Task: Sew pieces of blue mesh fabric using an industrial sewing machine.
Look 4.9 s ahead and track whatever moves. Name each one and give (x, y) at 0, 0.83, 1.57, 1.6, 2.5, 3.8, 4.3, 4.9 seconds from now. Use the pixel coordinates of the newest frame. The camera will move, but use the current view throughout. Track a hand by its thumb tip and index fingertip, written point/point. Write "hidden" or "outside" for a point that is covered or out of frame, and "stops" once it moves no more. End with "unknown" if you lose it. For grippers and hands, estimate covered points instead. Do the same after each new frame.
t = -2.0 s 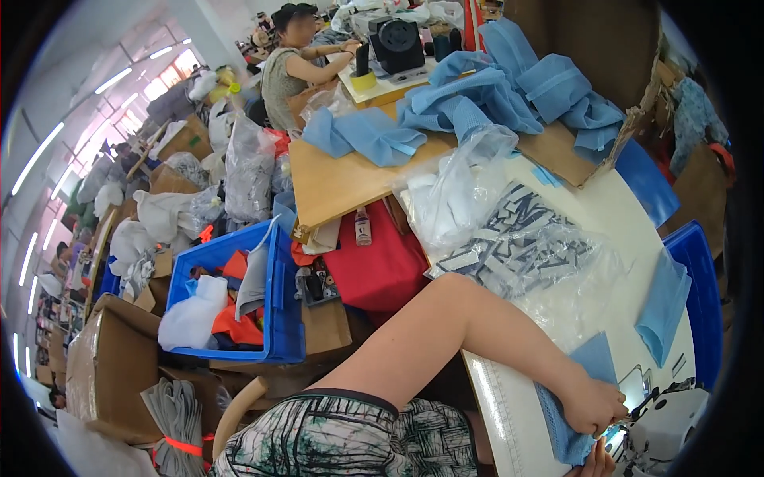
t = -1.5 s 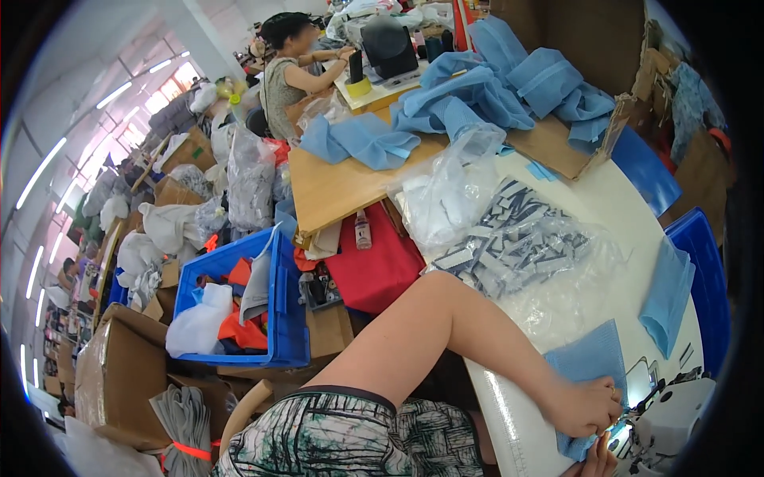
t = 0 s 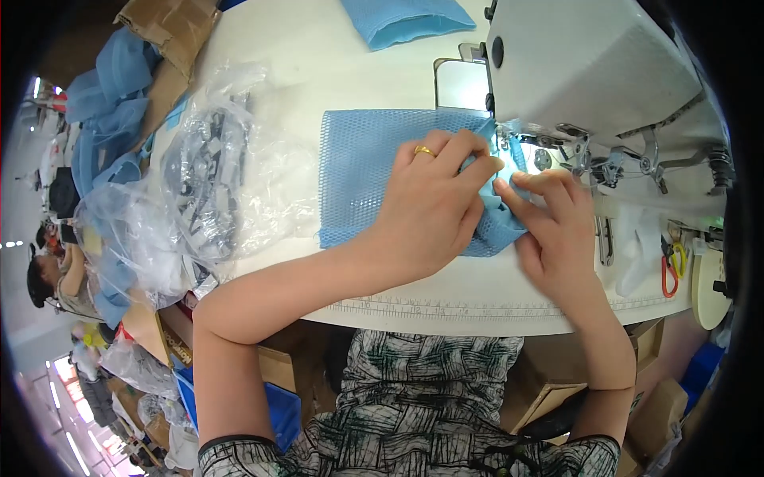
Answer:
blue mesh fabric piece: (412, 179) (413, 178) (416, 181) (416, 181) (413, 169) (422, 178) (438, 170) (447, 162)
left hand: (461, 196)/(496, 170) (461, 195)/(470, 195) (457, 196)/(490, 179) (458, 197)/(491, 179) (452, 189)/(493, 167) (504, 239)/(507, 215) (519, 229)/(509, 206) (524, 173)/(529, 168)
right hand: (527, 229)/(500, 185) (520, 223)/(502, 188) (521, 219)/(514, 176) (521, 220)/(514, 176) (520, 216)/(513, 166) (519, 199)/(536, 201) (544, 195)/(556, 194) (552, 195)/(561, 191)

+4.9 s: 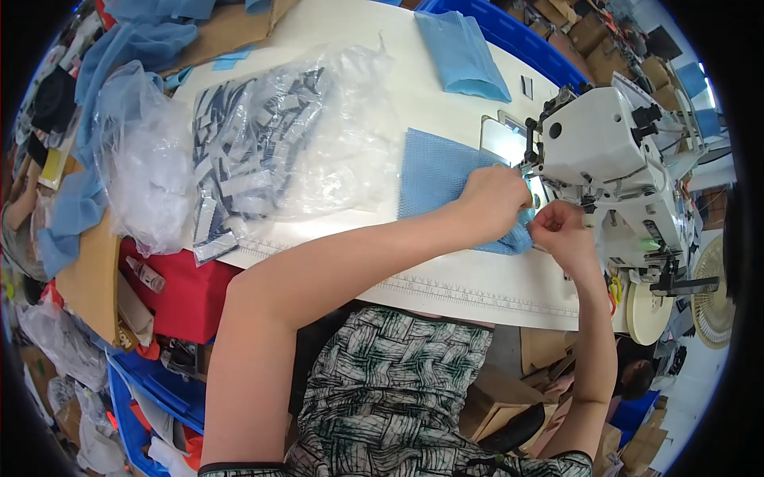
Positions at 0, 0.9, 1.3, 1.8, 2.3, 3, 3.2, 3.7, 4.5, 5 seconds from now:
left hand: (518, 208)/(520, 206) (512, 204)/(515, 205) (493, 217)/(505, 215) (487, 221)/(503, 214) (478, 218)/(503, 212) (476, 213)/(497, 206) (476, 210)/(497, 203) (480, 197)/(500, 199) (504, 212)/(490, 220) (500, 232)/(486, 240)
right hand: (532, 228)/(539, 226) (526, 223)/(528, 221) (522, 229)/(524, 229) (526, 233)/(517, 214) (515, 253)/(502, 220) (511, 253)/(502, 221) (512, 250)/(503, 217) (511, 247)/(502, 213) (509, 253)/(512, 241) (509, 249)/(515, 237)

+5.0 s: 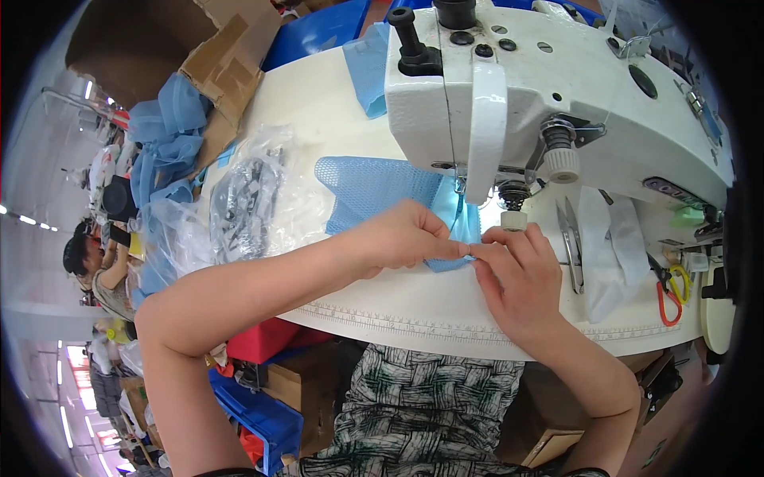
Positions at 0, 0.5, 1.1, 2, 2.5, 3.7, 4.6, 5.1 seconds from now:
left hand: (466, 250)/(436, 265) (469, 231)/(457, 225) (463, 237)/(445, 238) (464, 238)/(455, 243) (462, 243)/(456, 248) (449, 231)/(460, 213) (462, 227)/(448, 224) (468, 224)/(458, 234)
right hand: (486, 267)/(482, 252) (480, 265)/(478, 253) (480, 266)/(476, 258) (484, 259)/(474, 251) (494, 267)/(468, 224) (493, 266)/(483, 246) (473, 280)/(463, 263) (485, 265)/(473, 248)

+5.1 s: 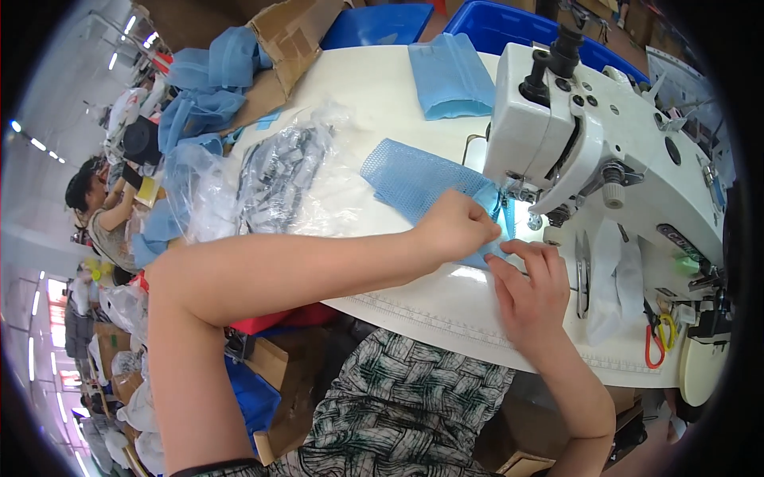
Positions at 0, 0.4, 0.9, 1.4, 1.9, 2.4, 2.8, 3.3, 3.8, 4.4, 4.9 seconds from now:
blue mesh fabric piece: (434, 194) (436, 193) (438, 194) (437, 194) (437, 192) (436, 201) (435, 197) (442, 189) (436, 217) (437, 220) (439, 225)
left hand: (495, 235)/(483, 243) (494, 235)/(477, 249) (499, 236)/(488, 243) (494, 242)/(477, 248) (494, 256)/(477, 254) (476, 248)/(490, 237) (475, 242)/(489, 230) (458, 238)/(488, 217) (467, 300)/(482, 291) (466, 287)/(481, 245) (487, 265)/(495, 246)
right hand: (505, 276)/(499, 258) (502, 278)/(502, 265) (501, 270)/(512, 260) (505, 271)/(510, 257) (507, 271)/(502, 248) (508, 276)/(502, 250) (511, 273)/(508, 252) (512, 265)/(508, 241) (499, 277)/(495, 248) (502, 288)/(503, 275) (516, 276)/(510, 244)

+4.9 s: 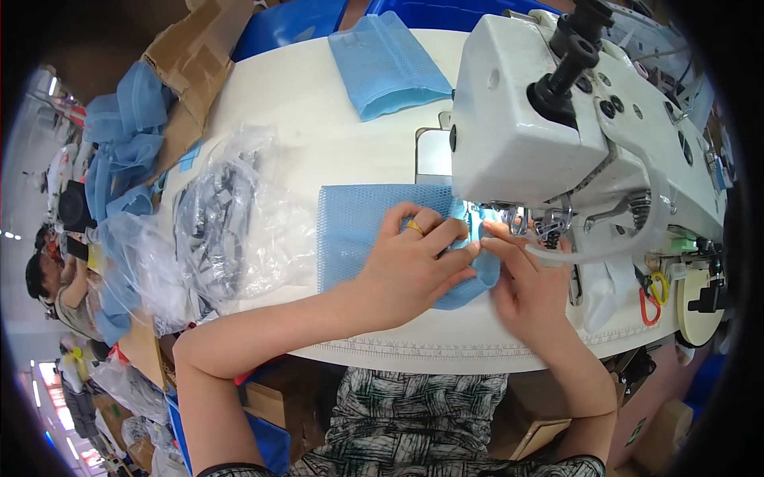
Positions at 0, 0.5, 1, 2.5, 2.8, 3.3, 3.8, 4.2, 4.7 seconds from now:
left hand: (465, 276)/(470, 252) (450, 265)/(456, 247) (444, 272)/(460, 265) (461, 260)/(482, 251) (447, 266)/(474, 260) (437, 262)/(453, 256) (443, 260)/(458, 250) (428, 263)/(464, 252) (428, 261)/(465, 249)
right hand: (498, 276)/(485, 246) (496, 277)/(486, 247) (498, 278)/(496, 268) (510, 271)/(494, 254) (513, 264)/(480, 231) (505, 274)/(474, 253) (487, 283)/(480, 259) stops

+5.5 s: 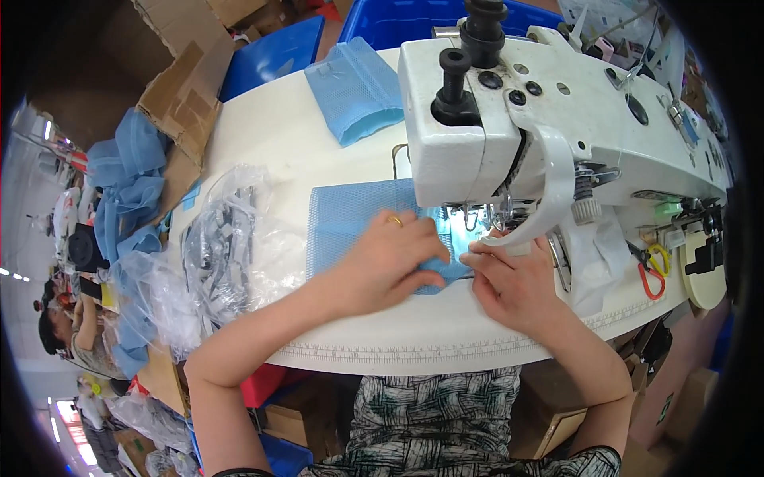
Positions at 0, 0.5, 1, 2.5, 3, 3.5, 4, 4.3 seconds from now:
blue mesh fabric piece: (388, 234) (387, 239) (387, 243) (381, 242) (384, 250) (379, 249) (385, 248) (386, 249)
left hand: (436, 279)/(449, 260) (442, 278)/(437, 238) (451, 275)/(445, 236) (433, 312)/(450, 301) (453, 251)/(436, 253) (453, 257)/(441, 260) (462, 258)/(452, 272) (458, 254)/(446, 268)
right hand: (480, 278)/(469, 259) (472, 288)/(458, 261) (477, 282)/(467, 261) (473, 290)/(458, 269) (467, 292)/(467, 290) (468, 293)/(461, 287) (477, 283)/(475, 268) (477, 283)/(476, 269)

